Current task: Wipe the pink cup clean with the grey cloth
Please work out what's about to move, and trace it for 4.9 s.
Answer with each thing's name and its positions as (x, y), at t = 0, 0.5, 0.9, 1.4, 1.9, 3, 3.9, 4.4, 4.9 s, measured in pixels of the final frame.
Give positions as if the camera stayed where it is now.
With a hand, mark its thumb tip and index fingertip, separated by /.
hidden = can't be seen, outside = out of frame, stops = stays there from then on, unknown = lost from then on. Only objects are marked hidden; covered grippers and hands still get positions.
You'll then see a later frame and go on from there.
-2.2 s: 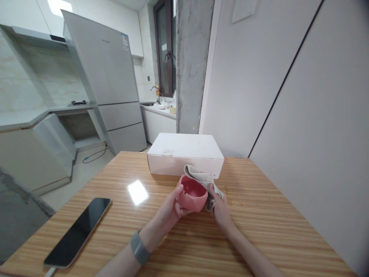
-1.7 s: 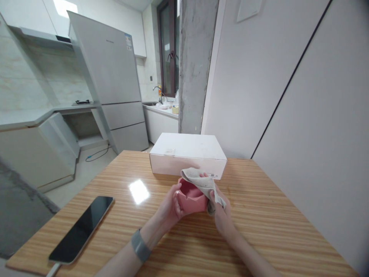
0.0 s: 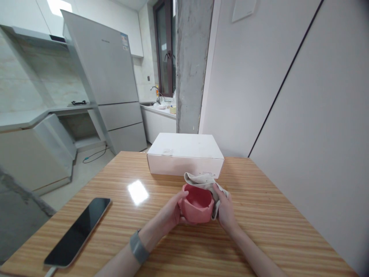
pink cup: (197, 205) (196, 204) (197, 205) (190, 195) (192, 194) (189, 194) (193, 195) (196, 190) (195, 195)
left hand: (188, 192)/(197, 196) (187, 192)/(195, 193) (188, 194)/(195, 196) (187, 190)/(192, 186) (183, 186)/(191, 184) (186, 190)/(188, 183) (184, 188)/(187, 185) (186, 188)/(191, 184) (190, 194)/(186, 180)

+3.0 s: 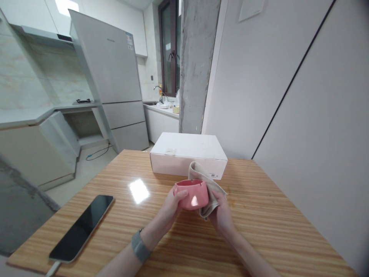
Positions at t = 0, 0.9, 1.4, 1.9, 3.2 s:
pink cup: (192, 195) (195, 196) (199, 191) (197, 196) (199, 198)

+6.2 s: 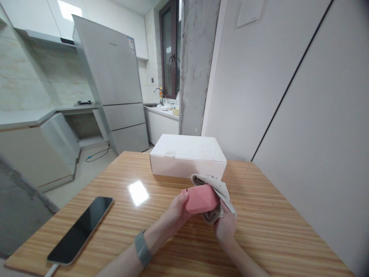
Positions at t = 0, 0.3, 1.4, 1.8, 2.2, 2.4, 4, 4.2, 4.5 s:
pink cup: (201, 199) (190, 203) (192, 203) hidden hidden hidden (193, 196) (192, 195) (185, 196)
grey cloth: (217, 194) (202, 197) (205, 195) (195, 195) (194, 195) (194, 194) (208, 187) (208, 187) (196, 194)
left hand: (189, 191)/(201, 190) (192, 196)/(191, 189) (197, 200)/(193, 187) unknown
right hand: (217, 196)/(212, 193) (207, 218)/(195, 191) (210, 218)/(197, 191) (197, 235)/(187, 205) (191, 228)/(182, 206) (194, 219)/(191, 194) (203, 190)/(198, 189) (204, 189)/(198, 187) (196, 203)/(190, 188)

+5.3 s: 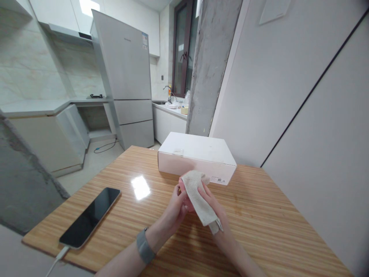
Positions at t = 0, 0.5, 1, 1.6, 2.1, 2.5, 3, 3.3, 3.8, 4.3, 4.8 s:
pink cup: (187, 196) (185, 191) (182, 187) (192, 194) (185, 198) (190, 197) (180, 190) (189, 191) (199, 197) (199, 195) (195, 193)
grey cloth: (200, 199) (201, 200) (197, 201) (205, 195) (198, 200) (204, 197) (197, 202) (208, 195) (214, 186) (211, 184) (211, 188)
left hand: (189, 186)/(190, 181) (188, 186)/(194, 180) (181, 180)/(196, 183) (191, 187)/(192, 180) (180, 181)/(197, 193) (188, 184)/(193, 181) (178, 178)/(197, 185) (179, 179)/(200, 188) (201, 202)/(191, 178) (205, 215)/(194, 177) (202, 202)/(187, 177)
right hand: (203, 210)/(199, 190) (202, 209)/(199, 189) (199, 214)/(194, 194) (207, 201)/(202, 184) (203, 212)/(197, 193) (208, 204)/(202, 186) (202, 215)/(197, 195) (210, 203)/(204, 187) (214, 192)/(202, 186) (214, 190)/(201, 186) (213, 193)/(203, 188)

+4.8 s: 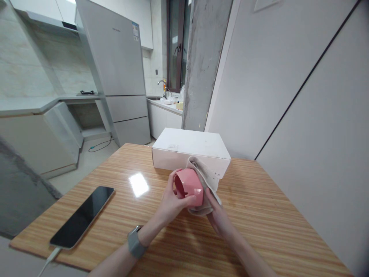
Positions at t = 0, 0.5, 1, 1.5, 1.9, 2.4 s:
grey cloth: (205, 182) (213, 180) (205, 184) (202, 184) (210, 184) (210, 193)
left hand: (196, 196)/(182, 172) (181, 178)/(183, 175) (200, 203)/(182, 170) (190, 187)/(179, 176) (200, 199)/(179, 169) (199, 203)/(181, 167)
right hand: (207, 187)/(198, 182) (212, 183)/(209, 180) (209, 182)/(197, 180) (208, 185)/(196, 182) (214, 180)/(201, 176) (208, 182)/(194, 177)

